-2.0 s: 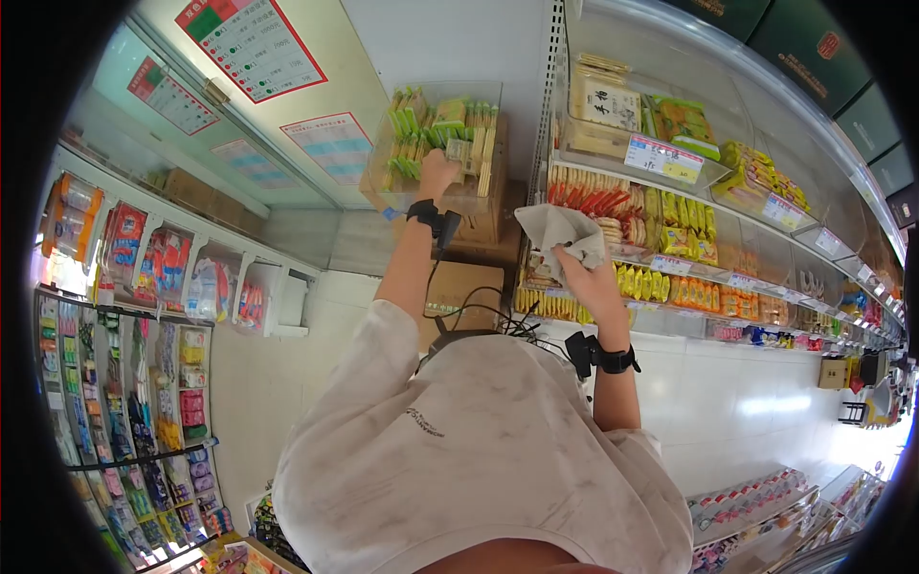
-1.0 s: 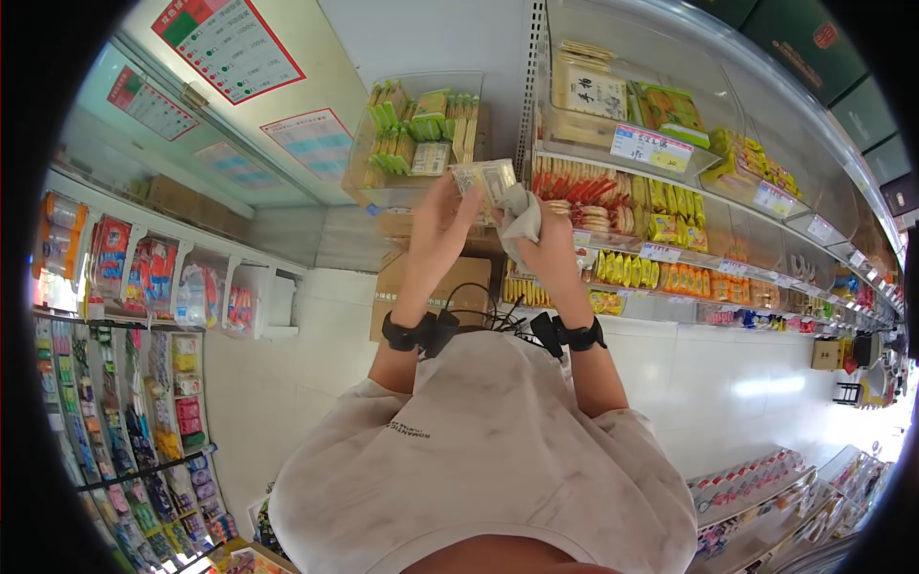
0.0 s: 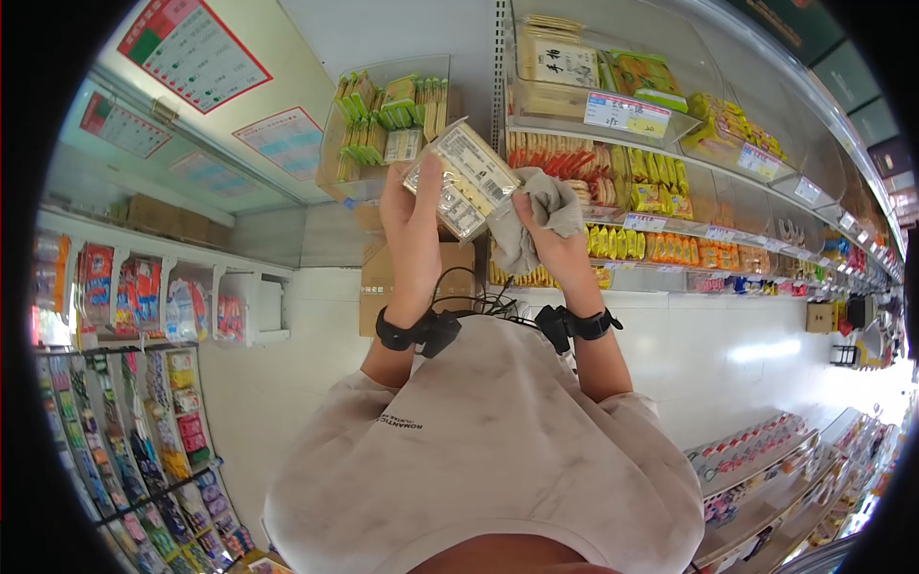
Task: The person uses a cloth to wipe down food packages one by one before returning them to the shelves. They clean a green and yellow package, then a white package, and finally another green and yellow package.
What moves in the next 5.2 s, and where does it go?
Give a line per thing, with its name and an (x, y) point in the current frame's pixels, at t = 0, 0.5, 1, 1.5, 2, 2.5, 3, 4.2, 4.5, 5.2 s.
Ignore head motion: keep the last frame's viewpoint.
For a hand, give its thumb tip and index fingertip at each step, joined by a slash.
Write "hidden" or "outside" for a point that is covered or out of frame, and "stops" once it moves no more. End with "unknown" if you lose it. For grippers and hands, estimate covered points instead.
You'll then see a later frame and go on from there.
grey cleaning cloth: (537, 212) (545, 194) (500, 187) (539, 189) (497, 201) (552, 187) (510, 218) (564, 186) (557, 200) (603, 220)
cream-white food package: (464, 179) (482, 198) (479, 194) (487, 188) (486, 190) (485, 193) (474, 179) (481, 175) (482, 162) (532, 202)
left hand: (429, 162)/(432, 152) (488, 177)/(481, 162) (482, 163)/(496, 176) (454, 158)/(441, 138) (471, 165)/(500, 190) (470, 179)/(483, 155) (459, 159)/(482, 148) (458, 164)/(463, 151) (483, 187)/(460, 133) (499, 177)/(493, 156)
right hand: (514, 196)/(517, 179) (511, 193)/(518, 175) (484, 191)/(488, 146) (500, 193)/(519, 150) (476, 196)/(477, 154) (534, 186)/(538, 164) (503, 193)/(493, 152) (522, 188)/(531, 170) (523, 196)/(534, 171) (576, 220)/(568, 196)

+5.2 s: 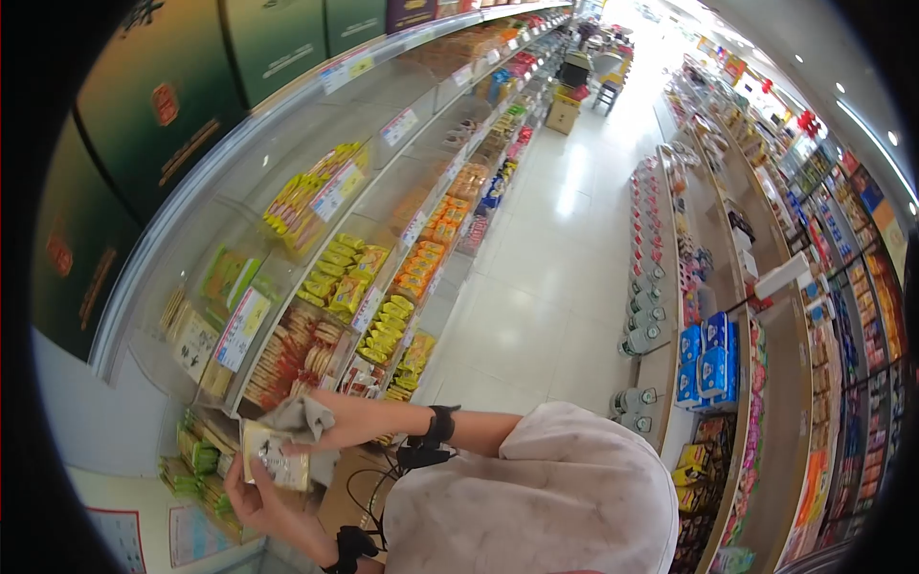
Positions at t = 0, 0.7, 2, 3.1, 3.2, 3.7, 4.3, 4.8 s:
grey cleaning cloth: (302, 415) (303, 399) (241, 477) (293, 415) (299, 415) (289, 382) (228, 335) (185, 310)
cream-white food package: (276, 456) (280, 431) (225, 483) (262, 441) (262, 442) (248, 417) (177, 372) (166, 372)
left hand: (255, 463)/(239, 456) (273, 452)/(252, 433) (242, 482)/(218, 473) (288, 464)/(227, 442) (291, 461)/(224, 438) (271, 456)/(213, 438) (215, 406)/(183, 396) (225, 423)/(209, 414)
right hand: (288, 446)/(277, 431) (294, 380)/(274, 384) (246, 492)/(216, 464) (275, 437)/(262, 419) (273, 438)/(259, 416) (259, 400)/(254, 375) (205, 358)/(203, 320) (184, 311)/(166, 286)

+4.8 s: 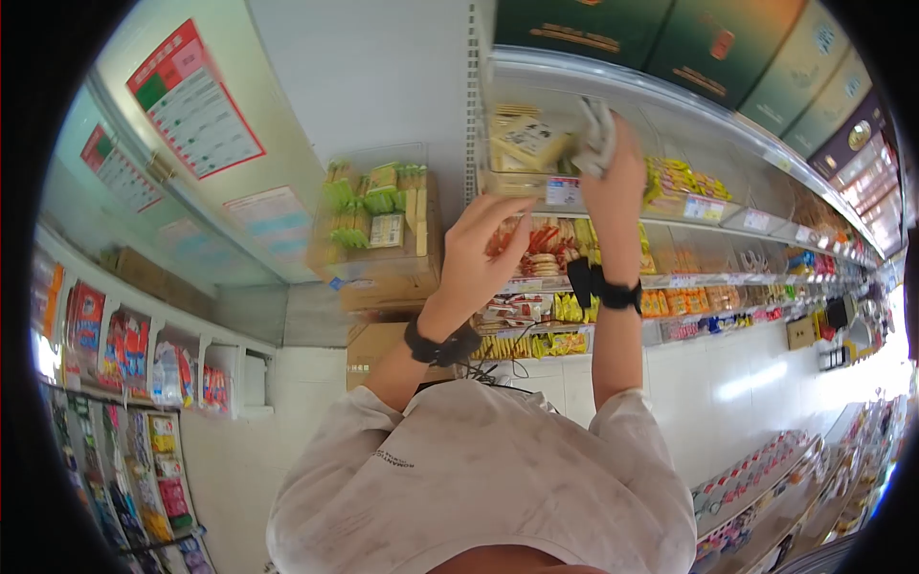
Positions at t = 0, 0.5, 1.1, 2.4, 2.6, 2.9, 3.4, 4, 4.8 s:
grey cleaning cloth: (595, 138) (542, 147) (477, 266) (457, 270) (468, 252) (496, 259) (477, 264) (515, 251) (482, 310)
green and yellow snack package: hidden hidden hidden (436, 219) (443, 269) (456, 264) (453, 218) (471, 258) (458, 265)
left hand: (528, 216)/(530, 198) (393, 211)/(391, 210) (364, 224)/(359, 221) (431, 236)/(446, 251) (456, 249)/(461, 264) (440, 236)/(447, 231) (432, 230)/(459, 239) (448, 238)/(455, 255) (451, 269)/(451, 241)
right hand: (591, 136)/(605, 111) (533, 146)/(542, 124) (475, 261)/(468, 245) (437, 277)/(437, 234) (455, 258)/(455, 223) (470, 255)/(466, 236) (454, 273)/(451, 234) (497, 236)/(491, 227) (501, 253)/(481, 248)

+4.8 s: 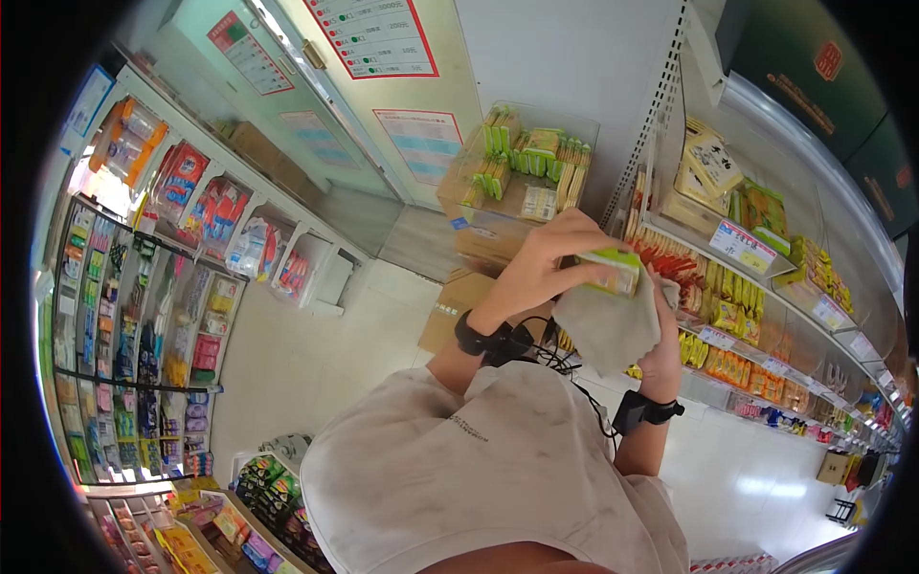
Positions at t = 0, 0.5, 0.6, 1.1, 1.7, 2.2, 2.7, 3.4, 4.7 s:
grey cleaning cloth: (610, 321) (586, 275) (567, 276) (547, 290) (598, 332) (514, 345) (406, 335) (450, 316) (447, 251)
green and yellow snack package: (610, 270) (542, 244) (521, 249) (503, 263) (561, 334) (476, 331) (376, 336) (427, 300) (431, 244)
pale green door with posters: (398, 86) (398, 86) (398, 86) (398, 86) (398, 86) (398, 86) (398, 86) (378, 84) (383, 80)
left hand: (606, 274)/(617, 245) (525, 269)/(516, 209) (507, 262)/(501, 216) (487, 256)/(490, 232) (552, 331)/(558, 302) (456, 329)/(465, 308) (377, 327)/(401, 285) (398, 75)/(403, 82) (422, 39)/(409, 52)
right hand: (653, 276)/(633, 260) (585, 251)/(582, 242) (558, 253)/(556, 255) (541, 269)/(546, 269) (586, 331)/(586, 325) (497, 336)/(497, 329) (389, 321)/(403, 320) (447, 293)/(458, 289) (445, 229)/(466, 234)

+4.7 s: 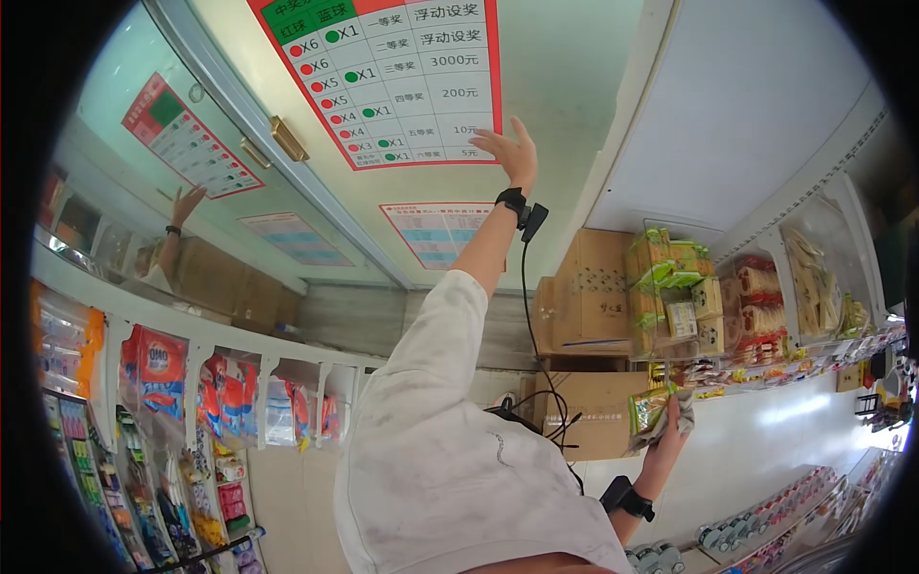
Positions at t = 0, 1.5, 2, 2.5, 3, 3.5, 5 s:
grey cleaning cloth: (678, 418) (724, 568) (748, 564) (778, 521) (802, 460) (809, 446) (815, 437)
green and yellow snack package: (649, 413) (716, 549) (750, 540) (772, 499) (794, 447) hidden (797, 419)
pale green door with posters: (438, 175) (492, 198) stops
left hand: (515, 118)/(476, 133) (718, 557)/(723, 544) (747, 553)/(751, 537) (778, 502)/(777, 493) (786, 448)/(773, 447) (796, 429)/(790, 414) (796, 436)/(795, 420)
right hand: (674, 400)/(678, 391) (734, 561)/(727, 554) (757, 564)/(766, 541) (787, 515)/(784, 503) (800, 460)/(805, 451) (809, 441)/(818, 418) (816, 432)/(813, 426)

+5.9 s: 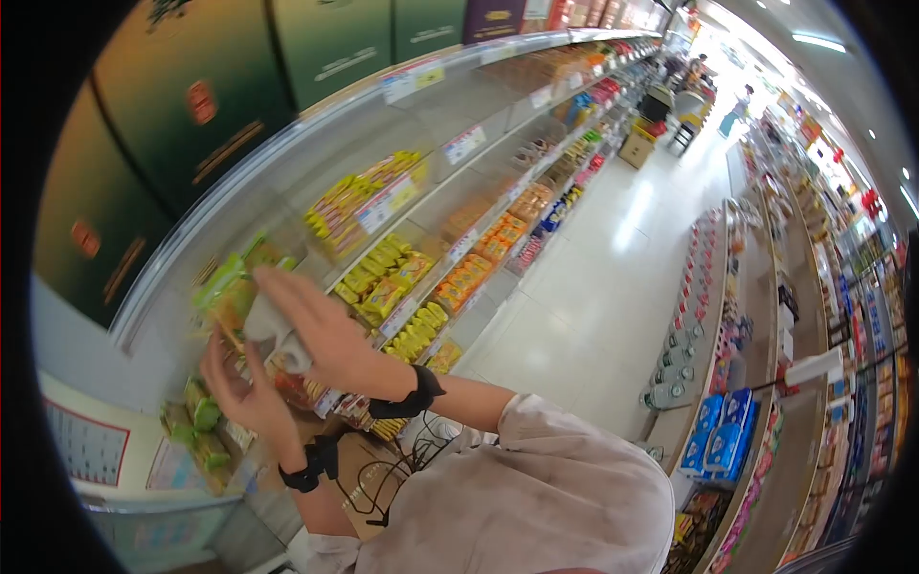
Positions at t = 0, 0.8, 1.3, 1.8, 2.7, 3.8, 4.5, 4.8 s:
grey cleaning cloth: (276, 330) (241, 276) (274, 415) (266, 484) (280, 451) (272, 456) (282, 465) (286, 448)
green and yellow snack package: (233, 287) (245, 281) stops
green and yellow snack package: hidden hidden hidden hidden (212, 453) (258, 483) (259, 476) (250, 454)
left hand: (250, 345)/(219, 324) (231, 315)/(222, 288) (218, 459)/(227, 450) (213, 432)/(210, 431) (214, 465)/(203, 459) (251, 486)/(237, 473) (245, 464)/(231, 455) (259, 472)/(228, 457)
right hand: (283, 346)/(263, 280) (260, 299)/(255, 254) (252, 410)/(248, 384) (258, 488)/(256, 474) (267, 441)/(271, 439) (257, 467)/(260, 458) (266, 463)/(263, 457) (269, 453)/(259, 432)

